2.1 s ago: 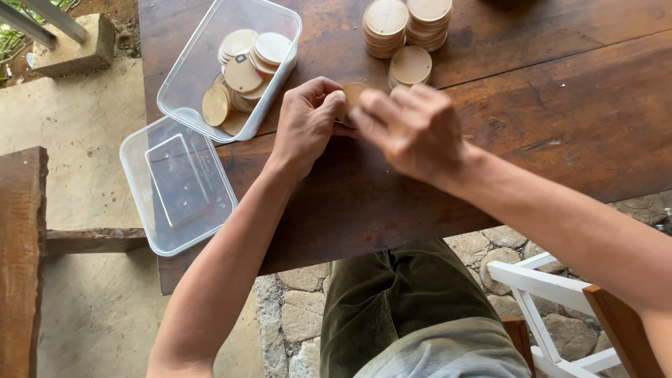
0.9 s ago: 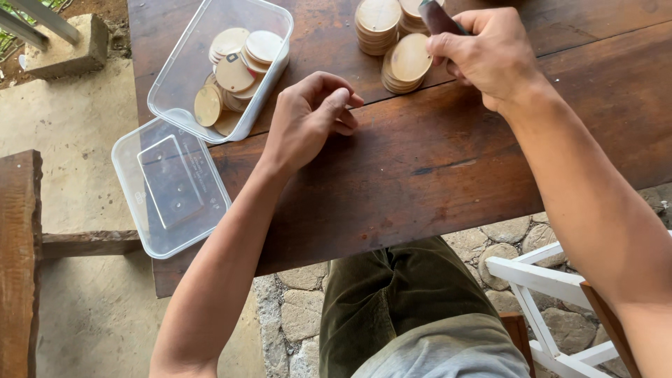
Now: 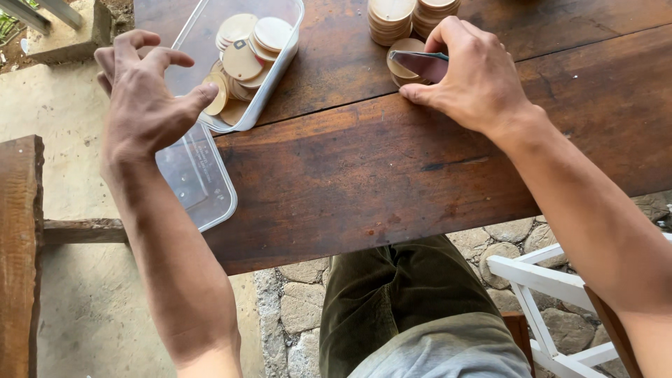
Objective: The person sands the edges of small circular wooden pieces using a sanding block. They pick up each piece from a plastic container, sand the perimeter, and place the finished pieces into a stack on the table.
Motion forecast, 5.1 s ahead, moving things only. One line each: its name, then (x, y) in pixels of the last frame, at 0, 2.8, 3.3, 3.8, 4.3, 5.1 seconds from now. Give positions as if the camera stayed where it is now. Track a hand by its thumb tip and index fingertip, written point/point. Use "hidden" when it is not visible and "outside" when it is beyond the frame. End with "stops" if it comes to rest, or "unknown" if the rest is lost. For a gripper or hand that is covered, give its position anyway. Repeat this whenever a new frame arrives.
folded dark sandpaper: (422, 65) outside outside outside outside outside
left hand: (217, 91)/(192, 70) (373, 1)/outside outside outside (402, 26)/outside (182, 30)/(168, 34)
right hand: (406, 92)/(434, 58) outside outside outside (439, 6)/outside outside

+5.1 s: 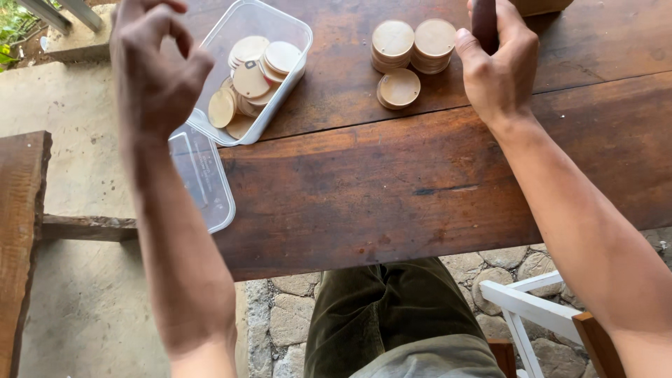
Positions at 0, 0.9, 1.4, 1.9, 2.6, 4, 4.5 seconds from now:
folded dark sandpaper: (484, 23) (485, 29) (415, 97) (415, 71) (401, 86) (390, 116) (401, 103)
wooden disc with black letter marks: hidden (217, 74) (371, 98) (382, 85) (366, 95) (365, 115) (367, 109)
left hand: (198, 52)/(184, 55) (229, 90)/(205, 57) (382, 121)/(373, 69) (375, 100)/(367, 66) (355, 98)/(346, 121) (358, 113)/(361, 127) (357, 107)/(360, 127)
right hand: (460, 33)/(466, 15) (461, 34)/(476, 24) (389, 135)/(391, 90) (394, 89)/(403, 85) (387, 94)/(397, 67) (365, 114)/(376, 112) (373, 111)/(388, 94)

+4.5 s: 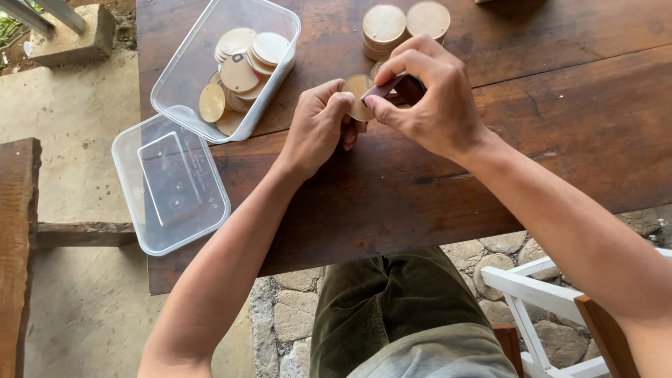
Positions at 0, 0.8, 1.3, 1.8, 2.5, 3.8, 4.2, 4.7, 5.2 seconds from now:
folded dark sandpaper: (395, 90) (370, 98) (376, 84) (377, 81) (372, 107) (379, 96) (376, 124) (376, 123) (374, 111)
wooden disc with black letter marks: (360, 98) (362, 100) (372, 102) (365, 97) (358, 81) (367, 105) (358, 109) stops
left hand: (351, 96)/(355, 117) (358, 94)/(364, 112) (364, 101)/(365, 121) (356, 93)/(357, 114) (357, 94)/(358, 112) (360, 108)/(357, 122) stops
right hand: (367, 100)/(381, 81) (374, 87)/(380, 86) (381, 71)/(383, 71) (384, 72)/(384, 76) (373, 89)/(377, 87) (379, 74)/(388, 77) (373, 107)/(380, 105) (375, 105)/(369, 101) (369, 92)/(364, 87)

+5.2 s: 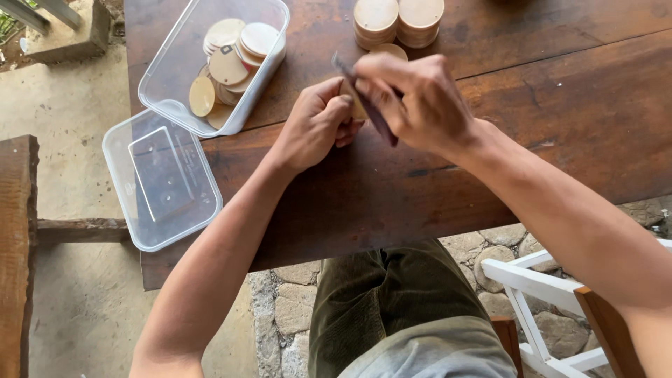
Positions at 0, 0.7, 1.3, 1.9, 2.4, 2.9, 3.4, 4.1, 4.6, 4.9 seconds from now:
folded dark sandpaper: (366, 102) (391, 82) (378, 91) (366, 109) (367, 108) (370, 98) (364, 100) (368, 108) (382, 89) (400, 69)
wooden disc with black letter marks: (355, 100) (355, 76) (352, 79) (343, 79) (342, 78) (347, 82) (354, 100) (353, 79) (347, 79) (361, 88)
left hand: (351, 100)/(357, 111) (346, 89)/(342, 104) (343, 91)/(346, 101) (340, 90)/(343, 102) (340, 91)/(341, 101) (343, 93)/(346, 104) (354, 105)/(355, 116) (348, 91)/(347, 107) (340, 92)/(342, 101) (351, 97)/(354, 108)
right hand: (361, 82)/(356, 78) (392, 58)/(396, 62) (375, 67)/(377, 78) (362, 90)/(364, 92) (365, 89)/(365, 94) (369, 78)/(373, 83) (361, 83)/(365, 83) (361, 93)/(363, 89) (381, 64)/(382, 69) (404, 50)/(411, 53)

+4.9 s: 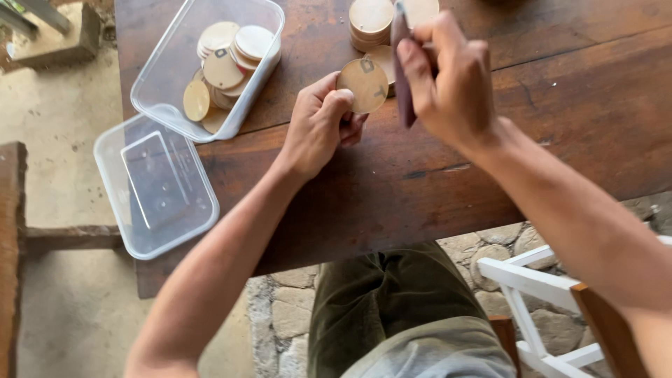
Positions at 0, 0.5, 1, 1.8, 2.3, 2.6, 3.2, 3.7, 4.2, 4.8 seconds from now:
folded dark sandpaper: (402, 67) (381, 92) (447, 25) (421, 48) (423, 53) (417, 55) (442, 48) (430, 41) (420, 70) (413, 55)
wooden disc with black letter marks: (362, 86) (366, 98) (368, 83) (395, 50) (379, 62) stops
yellowish wooden disc: (196, 100) (196, 100) (196, 100) (196, 100) (196, 100) (196, 100) (196, 100) (196, 95) (196, 90) (180, 59)
left hand: (352, 95)/(356, 107) (359, 104)/(359, 113) (357, 91)/(353, 112) (335, 67)/(336, 94) (357, 101)/(352, 62) (361, 105)/(356, 63) (361, 101)/(356, 61) (228, 56)/(223, 13) (209, 103)/(195, 80) (201, 76)/(167, 42)
right hand: (407, 47)/(413, 50) (378, 71)/(382, 70) (436, 30)/(445, 0) (377, 81)/(403, 22) (398, 80)/(412, 44) (394, 80)/(403, 53) (410, 88)/(420, 65) (400, 69)/(407, 52) (393, 108)/(415, 89) (394, 84)/(399, 76)

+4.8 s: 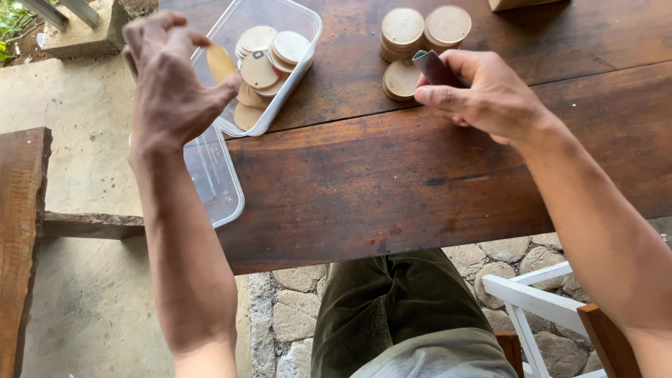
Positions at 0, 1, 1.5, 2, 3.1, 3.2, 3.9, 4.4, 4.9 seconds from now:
folded dark sandpaper: (437, 71) (443, 68) (396, 100) (398, 99) (408, 92) (404, 89) (391, 78) (398, 92) (405, 86)
yellowish wooden disc: (220, 65) (397, 80) (378, 101) (372, 101) (376, 99) (378, 100) (391, 111) (386, 106) (390, 99)
left hand: (236, 81)/(208, 48) (387, 97)/(391, 120) (366, 105)/(374, 123) (361, 111)/(371, 116) (363, 109)/(359, 125) (364, 108)/(365, 123) (380, 119)/(385, 137) (374, 116)/(370, 132) (362, 94)/(375, 133)
right hand: (418, 97)/(422, 90) (413, 78)/(421, 77) (401, 107)/(385, 82) (397, 90)/(390, 89) (388, 108)/(401, 83) (403, 101)/(399, 86) (402, 85)/(409, 94) (400, 80)/(409, 89) (404, 76)/(410, 80)

